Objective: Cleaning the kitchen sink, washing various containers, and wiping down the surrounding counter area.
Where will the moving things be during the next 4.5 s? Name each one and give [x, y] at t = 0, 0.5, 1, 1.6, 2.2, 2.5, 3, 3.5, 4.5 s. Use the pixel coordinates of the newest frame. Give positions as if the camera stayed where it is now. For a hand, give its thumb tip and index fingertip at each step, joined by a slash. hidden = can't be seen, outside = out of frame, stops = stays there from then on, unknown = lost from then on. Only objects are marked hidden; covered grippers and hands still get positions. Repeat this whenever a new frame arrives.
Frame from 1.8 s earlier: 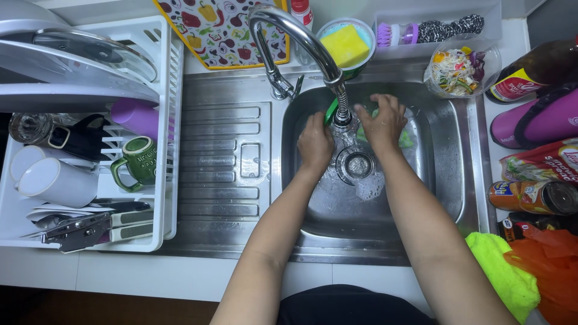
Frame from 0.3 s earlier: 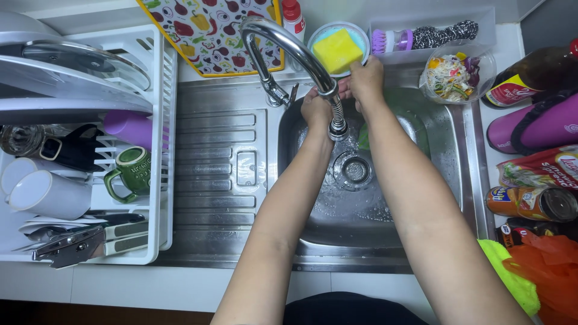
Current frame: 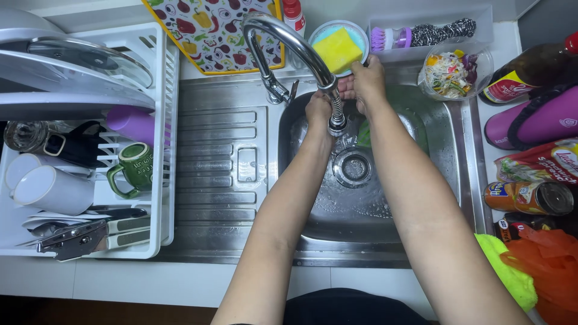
green and white striped dishcloth: [365, 134] [365, 134] hidden hidden [297, 92] [298, 85] [374, 145] stops
clear plastic container of food scraps: [452, 73] [452, 73] [452, 73] [452, 73] [452, 73] [452, 73] [449, 66] [452, 83] [286, 182]
left hand: [330, 93]/[331, 87] [336, 127]/[339, 121] [348, 141]/[349, 141] [308, 118]/[325, 117] [295, 120]/[304, 121] [298, 122]/[310, 126] [340, 131]/[342, 128] [355, 144]/[356, 138] [273, 189]/[270, 167]
right hand: [355, 61]/[355, 59] [383, 107]/[387, 100] [329, 151]/[331, 145] [329, 132]/[325, 130] [299, 106]/[297, 93] [303, 109]/[294, 86] [426, 83]/[408, 103] [442, 101]/[436, 109] [329, 159]/[329, 156]

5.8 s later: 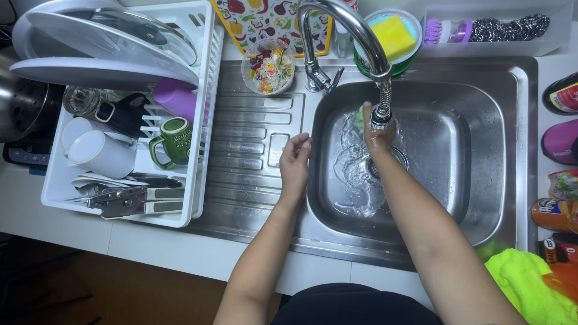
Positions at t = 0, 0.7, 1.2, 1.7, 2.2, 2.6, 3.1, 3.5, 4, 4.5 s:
green and white striped dishcloth: [361, 118] [366, 131] [451, 164] [446, 189] [442, 216] [437, 239] [393, 252] [357, 262] [433, 229] [409, 190]
left hand: [308, 143]/[307, 135] [371, 146]/[373, 134] [398, 124]/[395, 128] [387, 110]/[396, 120] [395, 195]/[383, 201] [362, 219]/[357, 213] [338, 227]/[341, 216] [351, 246]/[352, 235] [399, 236]/[397, 227] [377, 179]/[377, 173]
right hand: [364, 105]/[370, 113] [357, 159]/[350, 140] [447, 182]/[447, 154] [338, 228]/[340, 219] [352, 217]/[361, 205] [435, 252]/[430, 243] [326, 245]/[326, 233] [330, 298]/[332, 271] [426, 223]/[441, 239] [411, 212]/[428, 196]

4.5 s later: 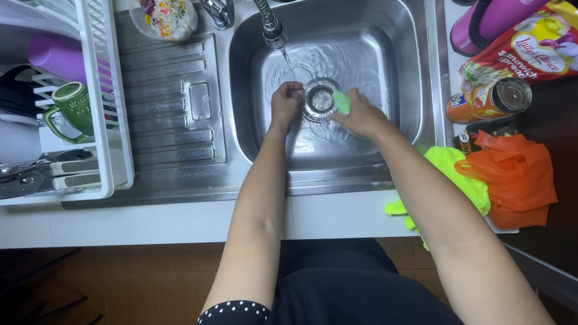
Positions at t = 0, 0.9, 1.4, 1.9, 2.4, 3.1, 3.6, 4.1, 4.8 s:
green and white striped dishcloth: [341, 102] [390, 107] stops
clear plastic container of food scraps: [166, 17] [166, 17] [166, 17] [166, 17] [177, 47] [290, 109] [291, 107] [271, 86] [168, 10]
round metal sink strainer: [321, 99] [328, 99] [325, 100] [303, 89] [282, 86] [327, 80] [330, 88] [340, 82] [316, 98]
chrome faucet lever: outside outside outside [236, 7] stops
left hand: [304, 94]/[304, 89] [244, 16]/[227, 5] outside [203, 19]/[194, 21] [164, 66]/[169, 72] [266, 108]/[263, 116] [259, 111]/[260, 119] [236, 99]/[239, 106] [146, 30]/[153, 37]
right hand: [332, 114]/[349, 97] [332, 91]/[353, 75] [329, 94]/[346, 82] [306, 84]/[315, 81] [284, 101]/[287, 95] [316, 125]/[321, 128] [319, 134]/[322, 136] [327, 112]/[329, 113] [321, 97]/[326, 86]

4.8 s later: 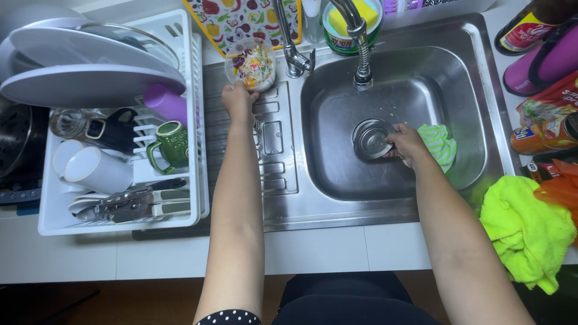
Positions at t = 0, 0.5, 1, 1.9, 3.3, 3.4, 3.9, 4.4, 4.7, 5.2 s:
green and white striped dishcloth: [437, 146] [437, 146] [437, 146] [437, 146] [364, 101] [359, 98] [428, 134] [434, 143] [437, 148] [398, 132]
clear plastic container of food scraps: [250, 66] [265, 53] stops
round metal sink strainer: [373, 140] [373, 141] [361, 138] [376, 130] stops
chrome faucet lever: [312, 60] [312, 60] [304, 52] [305, 52] [322, 50] stops
orange tin can: [545, 135] [545, 135] [545, 135] [545, 135] [545, 135] [545, 135] [545, 135] [529, 107] [409, 129] [250, 57]
left hand: [240, 81]/[244, 86] [303, 67]/[295, 57] [311, 50]/[309, 50] [309, 57]/[299, 43] [388, 96]/[388, 94] [410, 102]/[411, 98] [532, 146]/[541, 102] [547, 128]/[531, 92] [427, 143]/[411, 115] [271, 68]/[239, 50]
right hand: [386, 137]/[387, 128] [386, 138]/[387, 129] [364, 135]/[368, 129] [333, 114]/[337, 117] [352, 110]/[347, 105] [366, 102]/[357, 95] [409, 133]/[411, 124] [457, 121]/[451, 129] [423, 126]/[428, 126] [383, 125]/[393, 110]

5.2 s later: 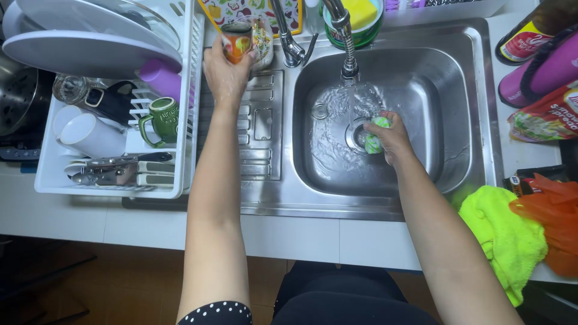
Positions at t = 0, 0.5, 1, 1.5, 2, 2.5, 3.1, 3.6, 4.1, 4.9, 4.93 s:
green and white striped dishcloth: [376, 135] [368, 144] [368, 144] [368, 144] [368, 144] [365, 167] [424, 127] [358, 87] [405, 158] hidden hidden
chrome faucet lever: [310, 48] [310, 48] [310, 48] [310, 48] [310, 48] [310, 48] [310, 48] [318, 26] [322, 53] stops
orange tin can: [237, 42] [243, 21] [240, 32] [240, 25] [259, 34] stops
left hand: [254, 54]/[223, 33] [251, 32]/[226, 8] [244, 40]/[222, 21] [237, 28]/[216, 13] [245, 40]/[235, 15] [366, 76]/[367, 87] [373, 104]/[378, 100] [327, 31]/[329, 27] [358, 100]/[348, 90] [477, 134]/[483, 129] [470, 136]/[475, 132]
right hand: [365, 127]/[380, 114] [333, 117]/[331, 113] [321, 102]/[330, 96] [263, 53]/[271, 45] [334, 118]/[334, 113] [367, 164]/[364, 149] [418, 128]/[430, 115] [353, 90]/[357, 76] [401, 145]/[390, 133] [436, 163]/[436, 160] [437, 161]/[437, 160]

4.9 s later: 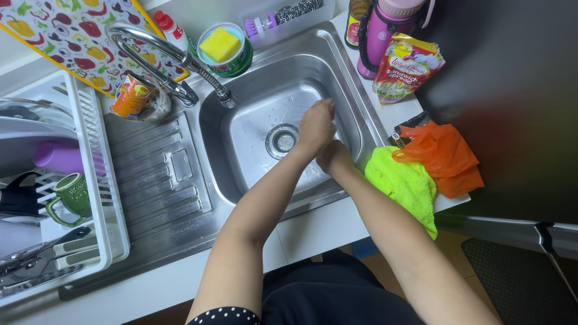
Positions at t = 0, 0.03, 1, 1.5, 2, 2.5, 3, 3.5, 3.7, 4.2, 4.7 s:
green and white striped dishcloth: hidden hidden [333, 145] [344, 110] [248, 153] [203, 236] [248, 242] [294, 183] [275, 180] [280, 163] [263, 191]
brown sauce bottle with red cap: [356, 23] [356, 23] [356, 23] [314, 40] [259, 135] [256, 144] [266, 157] [294, 144] [293, 138] [284, 146] [270, 148]
left hand: [328, 120]/[329, 115] [324, 123]/[325, 119] [359, 8]/outside [309, 26]/[302, 3] [246, 148]/[246, 140] [231, 167]/[224, 156] [230, 187]/[224, 171] [245, 189]/[232, 175] [258, 198]/[244, 187] [229, 210]/[214, 198] [252, 200]/[192, 173]
right hand: [320, 153]/[322, 150] [320, 151]/[322, 150] [335, 153]/[337, 147] [355, 127]/[358, 126] [251, 169]/[254, 136] [247, 199]/[248, 182] [272, 220]/[251, 180] [306, 147]/[282, 143] [301, 151]/[266, 156] [313, 134]/[288, 130] [289, 153]/[267, 148]

